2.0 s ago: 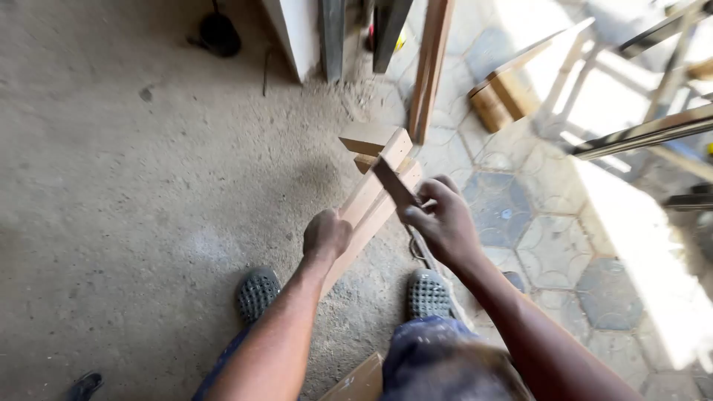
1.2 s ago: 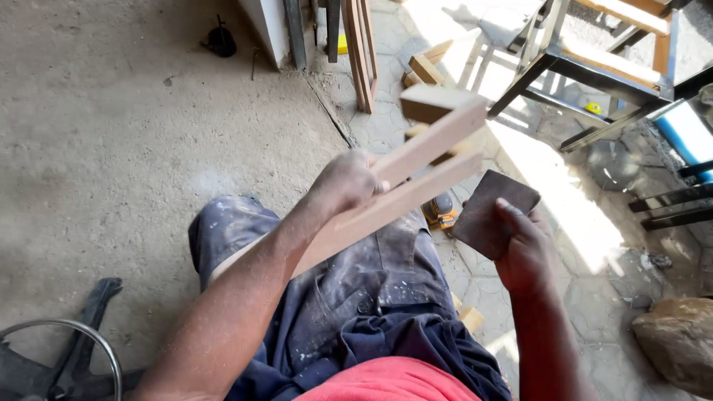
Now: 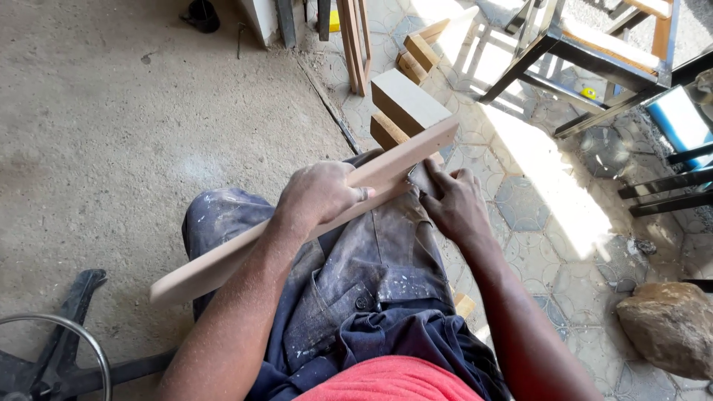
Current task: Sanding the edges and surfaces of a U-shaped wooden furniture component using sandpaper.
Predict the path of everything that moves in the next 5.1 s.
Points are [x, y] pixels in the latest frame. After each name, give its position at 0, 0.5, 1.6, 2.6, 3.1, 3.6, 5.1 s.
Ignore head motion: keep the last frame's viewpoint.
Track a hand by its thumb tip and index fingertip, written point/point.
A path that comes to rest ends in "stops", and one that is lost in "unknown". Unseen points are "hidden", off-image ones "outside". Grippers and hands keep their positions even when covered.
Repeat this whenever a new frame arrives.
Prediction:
U-shaped wooden furniture component: [340, 203] [342, 192] [348, 193] [344, 193] [342, 190] [339, 187] [326, 191]
dark folded sandpaper: [423, 179] [404, 191] [454, 174] [412, 191] [407, 192] [394, 201] [482, 174]
left hand: [364, 197]/[348, 194] [367, 194]/[349, 193] [364, 193]/[361, 193] [362, 182]/[356, 190] [365, 171]/[359, 183] [373, 176]/[359, 178] [368, 149]/[345, 159]
right hand: [421, 199]/[426, 163] [403, 198]/[405, 174] [430, 156]/[445, 163] [394, 177]/[408, 178] [389, 178]/[402, 183] [387, 180]/[402, 186] [482, 160]/[488, 157]

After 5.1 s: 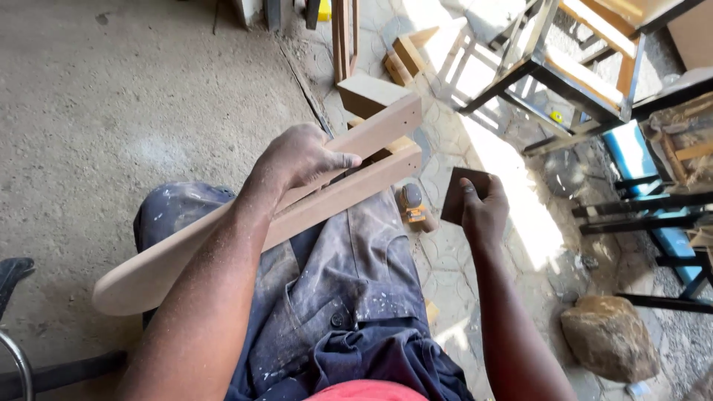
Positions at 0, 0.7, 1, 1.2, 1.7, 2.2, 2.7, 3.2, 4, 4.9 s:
U-shaped wooden furniture component: [303, 203] [305, 198] [306, 197] [304, 200] [305, 196] [310, 195] [312, 203] [340, 193] stops
dark folded sandpaper: [462, 195] [382, 185] [375, 188] [426, 157] [364, 193] [377, 185] [398, 195] [445, 175] [419, 194] [436, 182]
left hand: [353, 162]/[326, 169] [361, 162]/[328, 166] [363, 164]/[328, 164] [366, 162]/[329, 165] [361, 155]/[337, 163] [362, 159]/[341, 171] [364, 158]/[346, 168] [394, 165]/[373, 171] [401, 176]/[376, 179] [400, 173]/[375, 176]
right hand: [464, 182]/[470, 179] [353, 213]/[338, 194] [350, 220]/[327, 196] [421, 165]/[416, 145] [352, 215]/[320, 196] [359, 198]/[338, 182] [375, 214]/[362, 203] [427, 186]/[412, 166] [408, 202]/[386, 191] [424, 202]/[413, 180]

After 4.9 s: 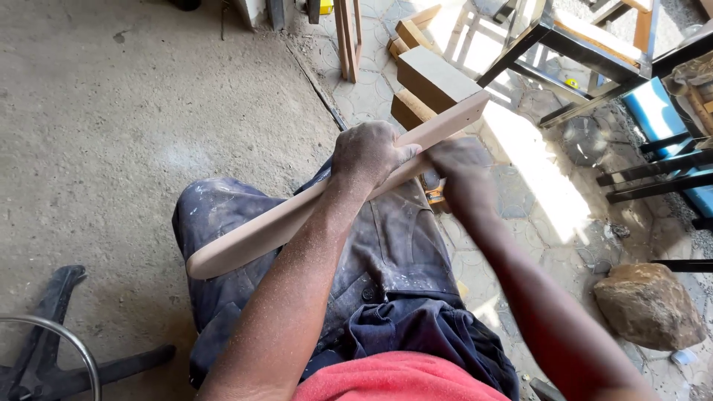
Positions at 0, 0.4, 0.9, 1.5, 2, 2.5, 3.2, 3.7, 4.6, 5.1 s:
U-shaped wooden furniture component: [362, 180] [361, 182] [365, 181] [362, 178] [364, 177] [367, 181] [373, 177] [377, 175] [365, 174] [366, 173]
dark folded sandpaper: [455, 156] [442, 157] [475, 151] [467, 142] [461, 153] [462, 157] [447, 186] [441, 175] [427, 168] [431, 167]
left hand: [418, 149]/[393, 155] [417, 153]/[394, 156] [412, 150]/[387, 160] [410, 146]/[389, 153] [413, 152]/[390, 156] [386, 168]/[370, 163] [381, 168]/[363, 162] [381, 162]/[361, 169] stops
right hand: [444, 176]/[431, 157] [417, 175]/[400, 161] [440, 157]/[434, 144] [447, 159]/[431, 151] [437, 155]/[425, 147] [439, 160]/[434, 150] [428, 157]/[447, 168] [423, 151]/[436, 167] [412, 152]/[416, 156] [411, 149]/[421, 162]

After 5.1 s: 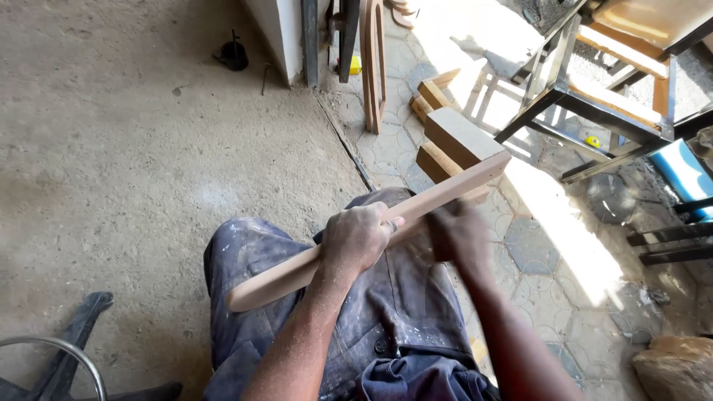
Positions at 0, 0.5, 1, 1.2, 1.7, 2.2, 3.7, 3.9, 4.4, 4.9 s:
U-shaped wooden furniture component: [384, 229] [388, 231] [388, 230] [392, 233] [398, 237] [385, 241] [377, 237] [378, 234] [367, 233] [372, 232]
dark folded sandpaper: [446, 226] [484, 206] [437, 225] [480, 212] [471, 241] [457, 231] [475, 208] [476, 215] [460, 217] [415, 231]
left hand: [399, 222]/[384, 225] [401, 223]/[381, 228] [400, 221]/[382, 226] [402, 229]/[384, 228] [409, 223]/[401, 239] [373, 262]/[374, 245] [369, 243]/[362, 239] [371, 240]/[360, 236] [374, 219]/[354, 232] [379, 219]/[358, 230]
right hand: [427, 208]/[436, 220] [454, 217]/[447, 196] [421, 232]/[415, 212] [460, 220]/[454, 207] [469, 230]/[474, 228] [451, 243]/[442, 228] [469, 214]/[452, 203] [470, 223]/[460, 205] [444, 232]/[432, 206] [388, 258]/[372, 242]

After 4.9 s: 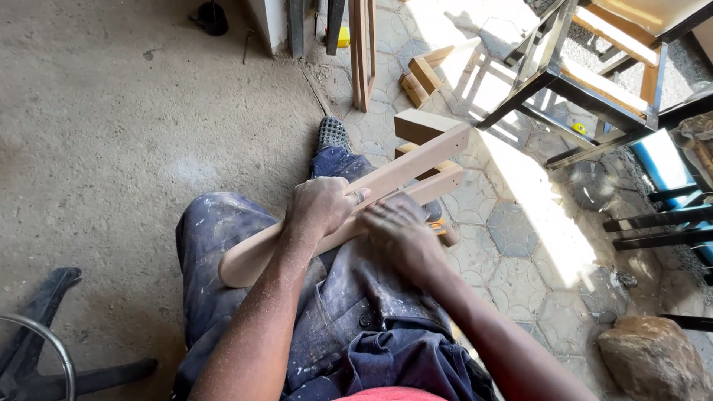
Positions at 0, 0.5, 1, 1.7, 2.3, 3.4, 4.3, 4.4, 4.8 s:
dark folded sandpaper: [403, 208] [416, 204] [425, 199] [441, 189] [413, 211] [407, 210] [465, 185] stops
right hand: [374, 235]/[359, 218] [383, 219]/[373, 201] [395, 205]/[389, 185] [434, 203]/[413, 185] [379, 233]/[366, 216] [379, 235]/[361, 218] [440, 207]/[438, 175] stops

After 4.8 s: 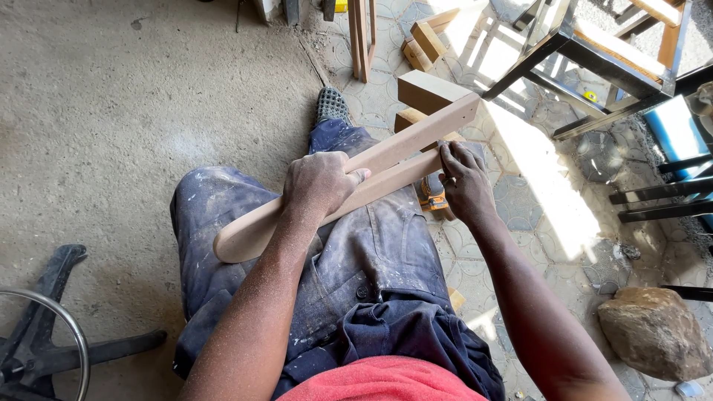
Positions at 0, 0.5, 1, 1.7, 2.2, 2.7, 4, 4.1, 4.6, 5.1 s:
U-shaped wooden furniture component: [362, 182] [344, 185] [343, 184] [343, 186] [347, 184] [351, 181] [367, 181] [363, 185] stops
dark folded sandpaper: [468, 155] [415, 174] [439, 151] [399, 174] [399, 177] [410, 175] [444, 161] [465, 157] [397, 183] [415, 174]
left hand: [365, 175]/[344, 179] [358, 163]/[331, 177] [359, 161]/[326, 178] [356, 168]/[324, 183] [359, 163]/[332, 180] [359, 160]/[338, 181] [372, 176]/[347, 186] [368, 179]/[347, 185] [369, 175]/[340, 185] [369, 169]/[339, 184]
right hand: [439, 180]/[440, 144] [395, 206]/[374, 183] [426, 175]/[407, 141] [382, 205]/[362, 189] [374, 209]/[367, 190] [379, 202]/[369, 186] [430, 169]/[411, 160] [451, 166]/[437, 147] [368, 203]/[355, 193] [402, 180]/[386, 157]

